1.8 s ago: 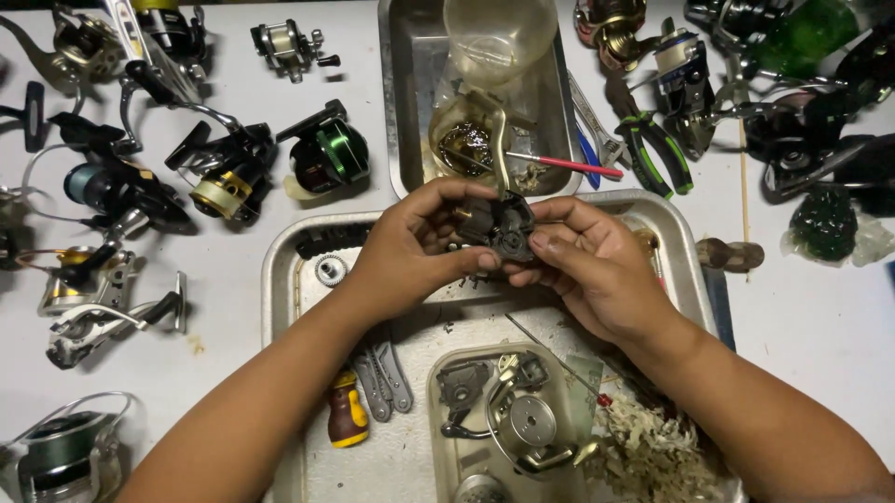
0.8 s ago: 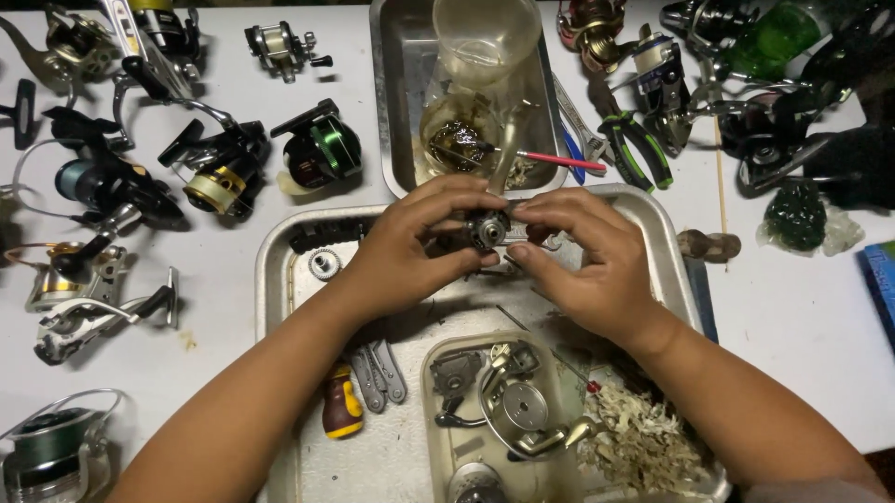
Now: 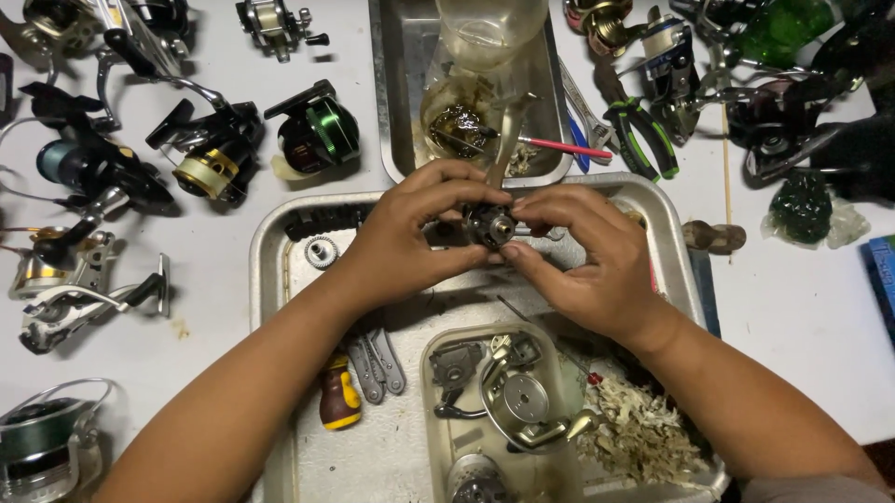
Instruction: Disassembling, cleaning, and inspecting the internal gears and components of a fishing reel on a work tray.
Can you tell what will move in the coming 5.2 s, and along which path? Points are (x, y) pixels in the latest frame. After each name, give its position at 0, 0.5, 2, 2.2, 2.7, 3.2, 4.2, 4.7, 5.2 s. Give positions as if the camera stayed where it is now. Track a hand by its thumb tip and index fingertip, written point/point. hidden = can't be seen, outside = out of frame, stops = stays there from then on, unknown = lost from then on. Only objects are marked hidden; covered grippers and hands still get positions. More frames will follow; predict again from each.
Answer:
fishing reel body with metal foot: (488, 218) (487, 221) (493, 223) (491, 222) (509, 219) (504, 221) (406, 166) (416, 176) (418, 183)
thin metal pick tool: hidden hidden hidden hidden hidden hidden (598, 342) (585, 327) (617, 315)
left hand: (487, 255)/(503, 198) (484, 255)/(500, 201) (481, 251)/(500, 209) (477, 242)/(499, 210) (491, 242)/(495, 221) (490, 250)/(503, 218) (385, 145)/(383, 127) (426, 167)/(408, 147) (450, 206)/(429, 168)
right hand: (505, 237)/(514, 211) (505, 243)/(512, 220) (510, 251)/(515, 231) (507, 251)/(528, 236) (507, 261)/(532, 219) (505, 265)/(539, 246) (594, 261)/(597, 249) (599, 345)/(610, 349) (626, 337)/(622, 332)

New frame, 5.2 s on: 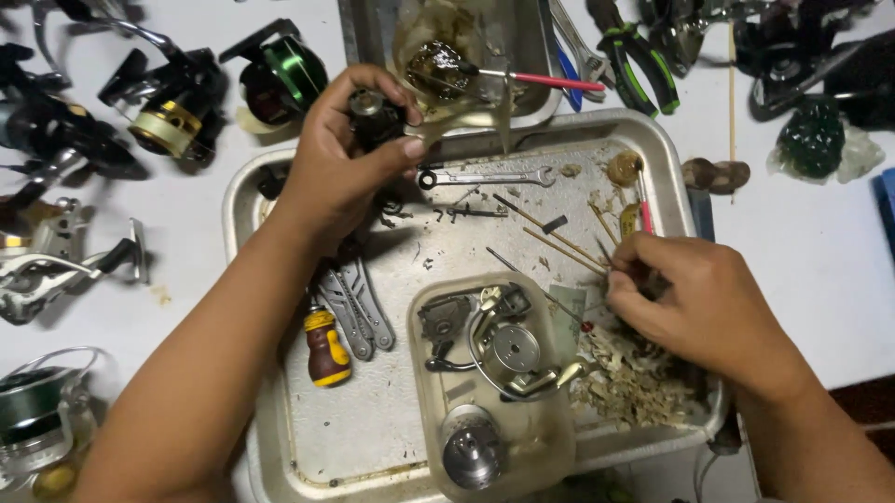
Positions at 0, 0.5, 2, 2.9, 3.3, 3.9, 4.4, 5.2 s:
fishing reel body with metal foot: (387, 123) (398, 138) (408, 181) (412, 188) (410, 185) (412, 186) (402, 153) (400, 151)
thin metal pick tool: (608, 258) (629, 137) (437, 171) (435, 174) (429, 175) (441, 178) (495, 138) (437, 155)
left hand: (424, 146)/(398, 105) (426, 166)/(408, 115) (450, 188)/(421, 166) (457, 197)/(430, 177) (457, 198)/(430, 178) (460, 198)/(433, 179) (447, 159)/(422, 138) (438, 160)/(418, 139)
right hand: (620, 282)/(615, 278) (658, 189)/(631, 129) (496, 198)/(453, 171) (472, 203)/(449, 177) (475, 202)/(449, 175) (506, 203)/(457, 172) (549, 197)/(519, 143) (496, 198)/(461, 154)

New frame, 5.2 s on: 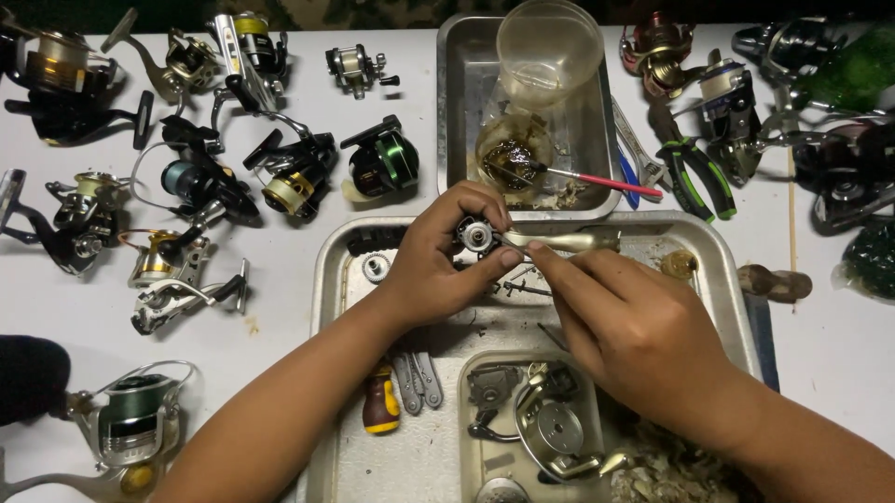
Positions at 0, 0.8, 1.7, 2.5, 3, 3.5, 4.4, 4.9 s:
fishing reel body with metal foot: (484, 238) (485, 248) (487, 251) (487, 251) (479, 250) (448, 260) (433, 265) (425, 266)
thin metal pick tool: (517, 247) hidden hidden hidden (575, 254) (548, 247) (529, 253) (528, 255)
left hand: (515, 248)/(500, 229) (515, 253)/(508, 236) (517, 260)/(510, 241) (518, 262)/(508, 241) (499, 257)/(502, 251) (438, 216)/(466, 231) (422, 196)/(464, 246) (421, 192)/(464, 249)
right hand: (560, 284)/(534, 246) (571, 286)/(512, 239) (573, 291)/(513, 236) (571, 294)/(513, 240) (600, 280)/(591, 249) (573, 276)/(550, 243) (560, 285)/(539, 250) (559, 284)/(534, 249)

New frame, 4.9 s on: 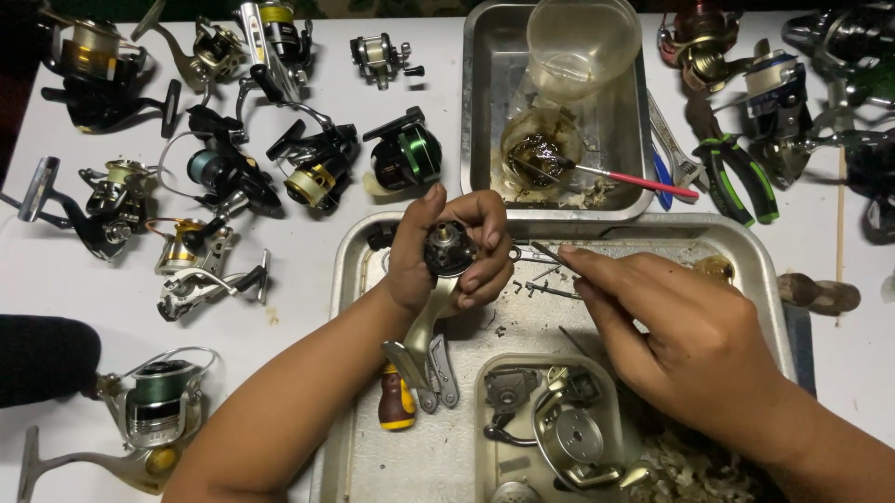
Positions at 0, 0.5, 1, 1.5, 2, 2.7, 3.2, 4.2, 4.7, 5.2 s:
fishing reel body with metal foot: (445, 265) (440, 263) (457, 268) (475, 270) (512, 242) (529, 234) (526, 233) (546, 275) (559, 295) (554, 291)
brass pinion gear shaft: hidden hidden hidden hidden hidden hidden hidden (548, 238) (570, 276) (570, 278)
thin metal pick tool: (554, 257) (566, 257) (561, 254) (571, 228) (619, 204) (644, 185) (637, 197) (661, 233) (622, 255) (612, 256)
left hand: (443, 188)/(486, 248) (436, 178)/(484, 244) (459, 195)/(498, 251) (478, 200)/(513, 251) (502, 193)/(542, 192) (513, 234)/(554, 175) (513, 223)/(548, 183) (536, 264)/(573, 236) (551, 294)/(585, 241) (550, 294)/(590, 259)
right hand: (585, 289)/(560, 252) (586, 290)/(570, 249) (581, 284)/(567, 250) (597, 265)/(582, 233) (587, 227)/(589, 195) (609, 219)/(618, 186) (604, 233)/(613, 195) (604, 267)/(588, 233) (589, 291)/(576, 256) (587, 280)/(572, 261)

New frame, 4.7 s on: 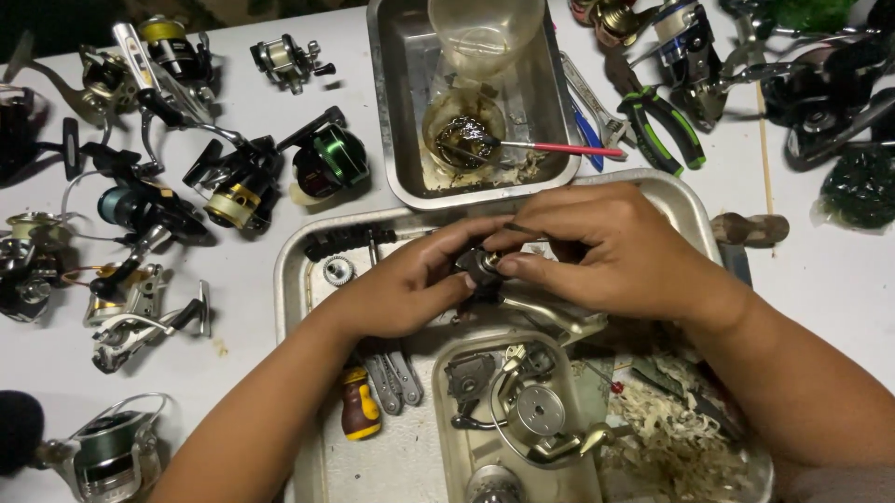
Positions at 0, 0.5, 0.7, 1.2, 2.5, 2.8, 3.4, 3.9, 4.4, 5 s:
fishing reel body with metal foot: (487, 279) (481, 277) (480, 277) (479, 277) (482, 287) (482, 288) (479, 287) (479, 297) (479, 299) (468, 278)
brass pinion gear shaft: (489, 260) (490, 261) (490, 262) (490, 262) (502, 249) (505, 247) (513, 230) (517, 220) (524, 202) (521, 190)
thin metal pick tool: (529, 232) (520, 234) (520, 236) (526, 233) (574, 205) (579, 202) (576, 176) (587, 168) (601, 159) (602, 149)
left hand: (477, 280)/(506, 221) (475, 280)/(512, 239) (476, 290)/(513, 241) (475, 292)/(512, 243) (496, 320)/(510, 286) (496, 322)/(508, 293) (493, 316)/(505, 290) (490, 327)/(505, 301) (491, 329)/(502, 304) (482, 300)/(487, 281)
right hand: (503, 273)/(486, 240) (500, 263)/(485, 246) (497, 267)/(488, 247) (503, 262)/(490, 242) (520, 237)/(511, 223) (528, 231)/(515, 222) (531, 215)/(516, 206) (541, 204)/(530, 195) (548, 188)/(541, 180) (547, 178)/(541, 173)

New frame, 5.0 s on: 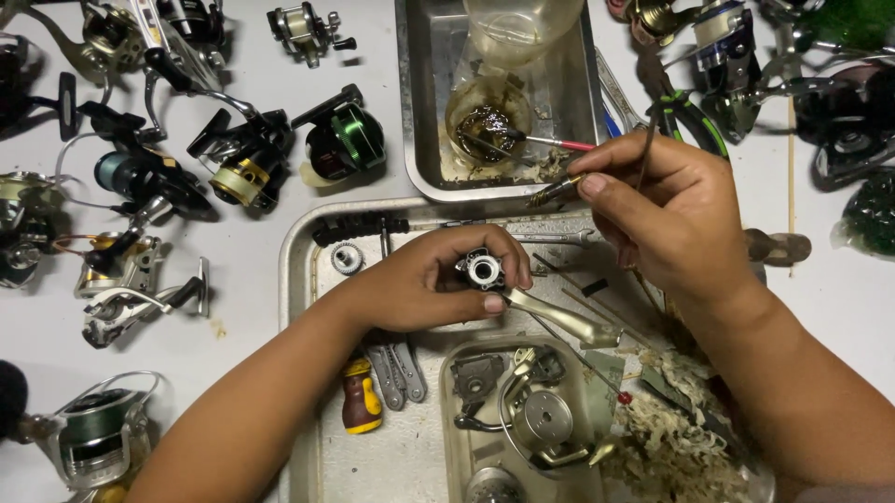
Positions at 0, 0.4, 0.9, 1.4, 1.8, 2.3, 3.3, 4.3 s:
fishing reel body with metal foot: (492, 278) (490, 273) (482, 266) (480, 259) (471, 244) (449, 201) (473, 198) (502, 260)
brass pinion gear shaft: (554, 190) (553, 193) (554, 192) (553, 196) (566, 178) (633, 224) (631, 267) (630, 263)
thin metal pick tool: (646, 154) (633, 147) (619, 144) (618, 145) (635, 129) (689, 183) (678, 221) (686, 226)
left hand: (505, 303)/(512, 283) (501, 298)/(508, 280) (495, 292)/(504, 272) (492, 280)/(498, 267) (479, 263)/(488, 246) (421, 181)/(460, 180) (450, 205)/(465, 176) (504, 304)/(505, 259)
right hand: (584, 180)/(576, 173) (578, 180)/(564, 172) (576, 176)/(561, 172) (576, 173)/(567, 175) (578, 160)/(578, 163) (650, 208)/(637, 205) (643, 246)/(635, 249) (650, 248)/(637, 242)

